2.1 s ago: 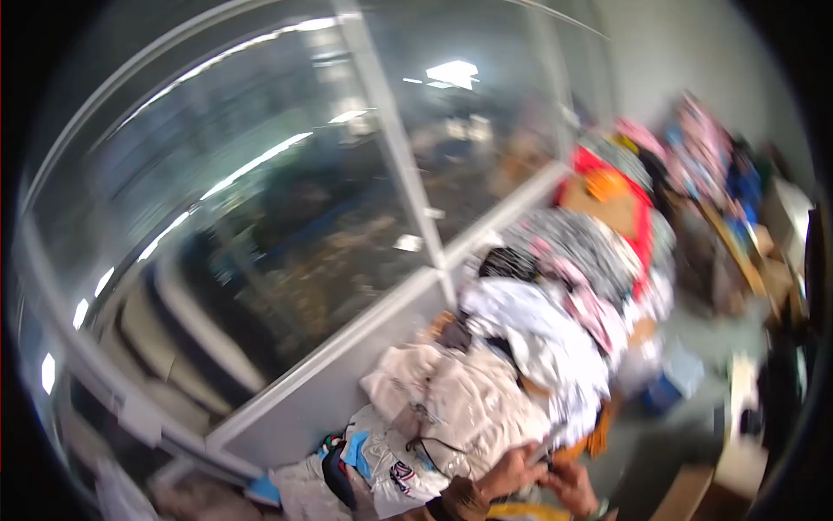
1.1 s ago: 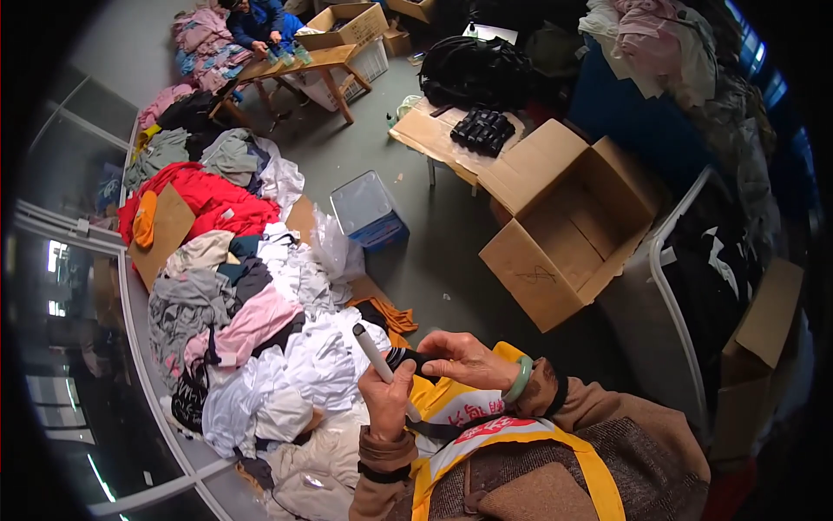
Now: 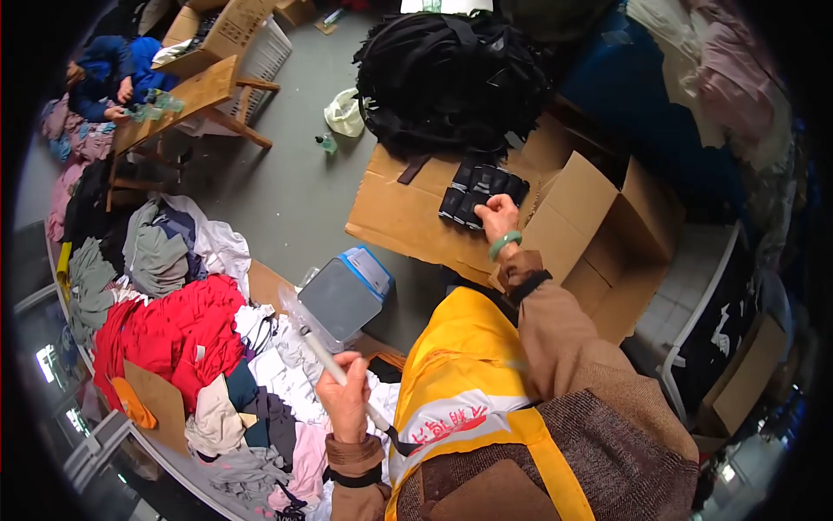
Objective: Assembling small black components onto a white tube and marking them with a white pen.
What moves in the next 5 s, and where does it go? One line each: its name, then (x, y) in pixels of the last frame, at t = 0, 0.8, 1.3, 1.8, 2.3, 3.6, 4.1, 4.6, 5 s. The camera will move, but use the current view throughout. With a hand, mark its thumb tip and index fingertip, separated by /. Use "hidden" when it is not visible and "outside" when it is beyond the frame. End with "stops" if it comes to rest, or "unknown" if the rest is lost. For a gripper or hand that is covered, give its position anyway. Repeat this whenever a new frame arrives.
white tube: (344, 379) (366, 362) (336, 386) (361, 355) (361, 336) (371, 357) (344, 314) (342, 335) (376, 304)
clear plastic bag: (302, 319) (302, 319) (302, 319) (302, 319) (321, 307) (325, 291) (321, 289) (323, 280) (323, 280)
left hand: (362, 362)/(359, 358) (377, 350)/(376, 348) (330, 371)/(332, 371) (349, 345)/(354, 352) (351, 325)/(349, 338) (374, 345)/(372, 346) (351, 313)/(332, 302) (346, 333)/(339, 329) (391, 295)/(388, 295)
right hand: (476, 206)/(485, 203) (483, 204)/(492, 198) (415, 282)/(415, 271) (397, 298)/(401, 289) (374, 292)/(389, 280) (374, 298)/(365, 283) (369, 302)/(367, 297) (430, 233)/(431, 224) (476, 115)/(484, 112)

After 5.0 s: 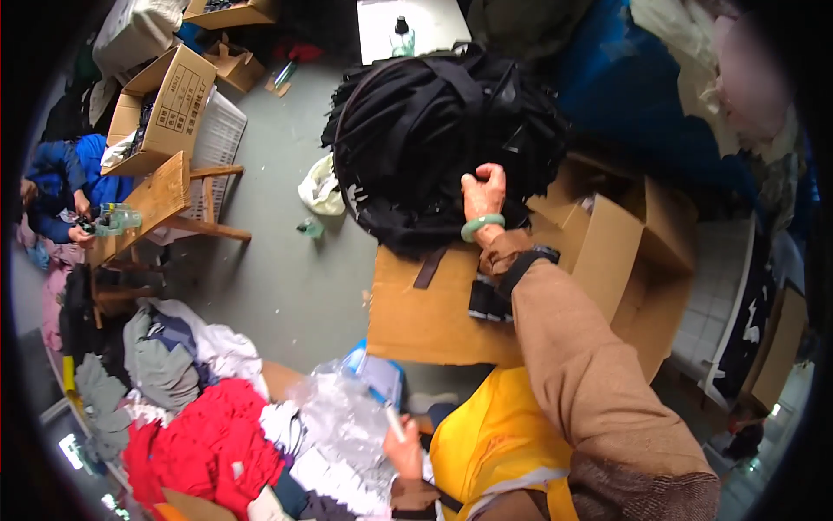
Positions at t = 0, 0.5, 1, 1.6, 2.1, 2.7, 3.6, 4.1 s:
white tube: (400, 435) (404, 409) (443, 451) (694, 479) (720, 477) (705, 481) (693, 479) (680, 503)
black fabric strip: hidden (428, 228) (513, 411) (721, 450) (725, 465) (718, 455) (703, 471) (709, 472)
left hand: (413, 422)/(409, 420) (421, 397)/(418, 395) (484, 439)/(489, 390) (698, 478)/(704, 460) (728, 468)/(726, 462) (722, 478)/(728, 437) (705, 469)/(699, 460) (699, 479)/(694, 482)
right hand: (466, 175)/(476, 167) (442, 210)/(443, 198) (517, 450)/(508, 433) (728, 449)/(731, 432) (736, 454)/(741, 442) (729, 429)/(737, 415) (731, 460)/(736, 418) (719, 476)/(738, 432)

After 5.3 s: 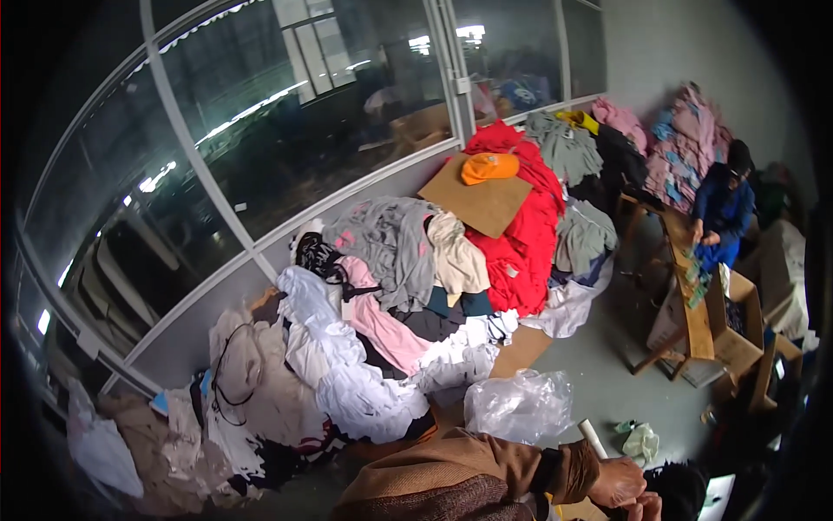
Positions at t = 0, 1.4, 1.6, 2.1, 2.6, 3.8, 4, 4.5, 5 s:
white tube: (603, 456) (587, 445) (587, 445) (582, 442) (601, 457) hidden hidden hidden hidden
left hand: (624, 511)/(620, 500) (639, 483)/(632, 477) (647, 483)/(638, 478) (647, 485)/(642, 478) (637, 503)/(642, 494) (644, 497)/(653, 493) (643, 504)/(654, 497) (647, 492)/(654, 489) outside
right hand: (639, 505)/(642, 501) (647, 488)/(648, 483) (643, 487)/(654, 479) (652, 489)/(649, 479) (642, 502)/(648, 496) (654, 496)/(649, 494) (660, 499)/(653, 496) (652, 504)/(658, 500) outside

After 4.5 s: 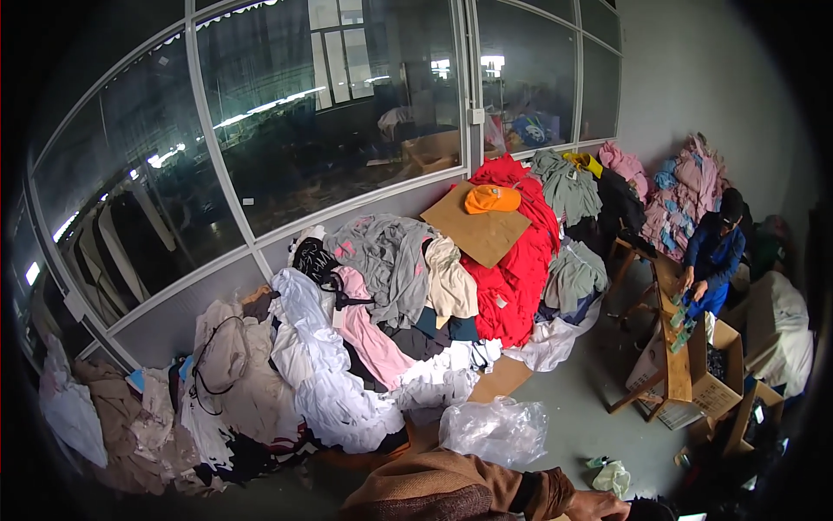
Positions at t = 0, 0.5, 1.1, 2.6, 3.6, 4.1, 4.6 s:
black fabric strip: hidden hidden hidden (291, 463) (194, 422) (189, 429) (198, 438)
left hand: (615, 518)/(622, 516) outside outside/(506, 520) (291, 469)/(300, 455) (195, 423)/(208, 421) (190, 426)/(199, 423) (199, 437)/(207, 431)
right hand: outside outside outside/(528, 519) (292, 462)/(295, 464) (187, 415)/(191, 416) (190, 423)/(193, 422) (198, 431)/(202, 430)

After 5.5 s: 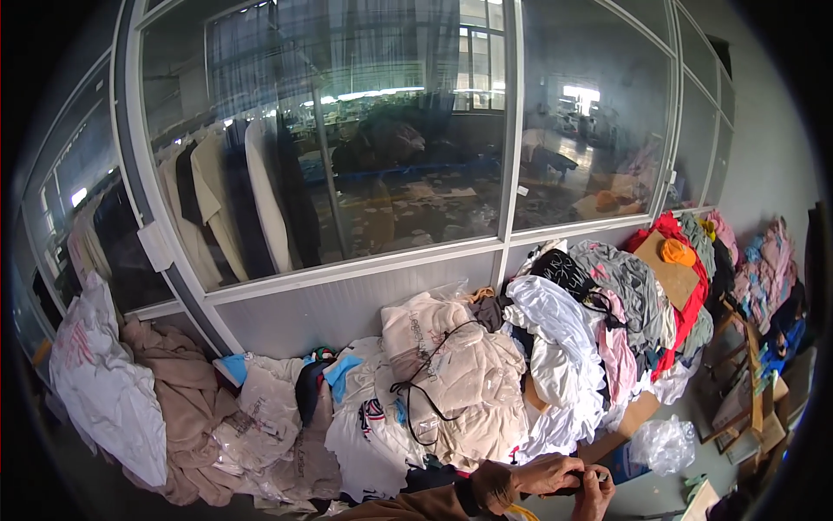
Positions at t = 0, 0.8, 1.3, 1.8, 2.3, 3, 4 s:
white tube: hidden (583, 452) (588, 456) (583, 447) (570, 442) (590, 456) (572, 434)
black fabric strip: (569, 487) (608, 489) (604, 493) (595, 484) (591, 475) (597, 486) (597, 465)
left hand: (577, 486)/(577, 477) (606, 478)/(608, 465) (611, 476)/(616, 469) (606, 461)/(609, 462) (594, 453)/(599, 450) (607, 463)/(607, 464) (605, 447)/(609, 443)
right hand: (592, 476)/(591, 470) (627, 490)/(637, 470) (626, 491)/(627, 484) (621, 479)/(622, 473) (609, 472)/(611, 460) (620, 485)/(622, 478) (621, 455)/(624, 446)

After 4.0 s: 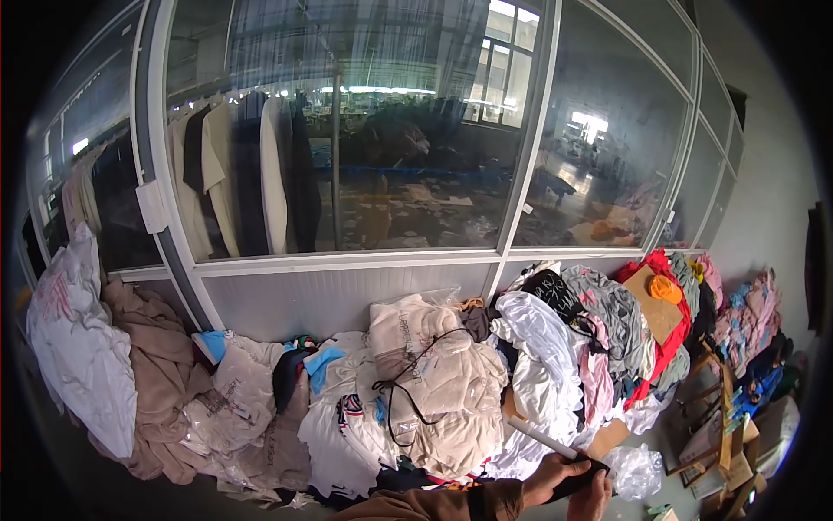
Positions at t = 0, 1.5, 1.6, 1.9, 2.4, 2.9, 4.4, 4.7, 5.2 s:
white tube: (557, 447) (553, 453) (554, 454) (556, 453) (568, 464) (551, 454) (551, 446) stops
black fabric strip: (579, 478) (571, 485) (573, 487) (577, 487) (584, 495) (574, 480) (580, 471) stops
left hand: (588, 462)/(591, 458) (579, 470)/(583, 462) (577, 473)/(580, 465) (574, 475)/(576, 469) (588, 481)/(592, 474) (580, 470)/(582, 462) (581, 456)/(583, 456) (578, 466)/(580, 461) (576, 458)/(577, 455)
right hand: (604, 470)/(606, 461) (597, 474)/(593, 465) (596, 475)/(595, 465) (598, 477)/(599, 467) (610, 486)/(603, 478) (594, 474)/(590, 467) (601, 468)/(600, 459) stops

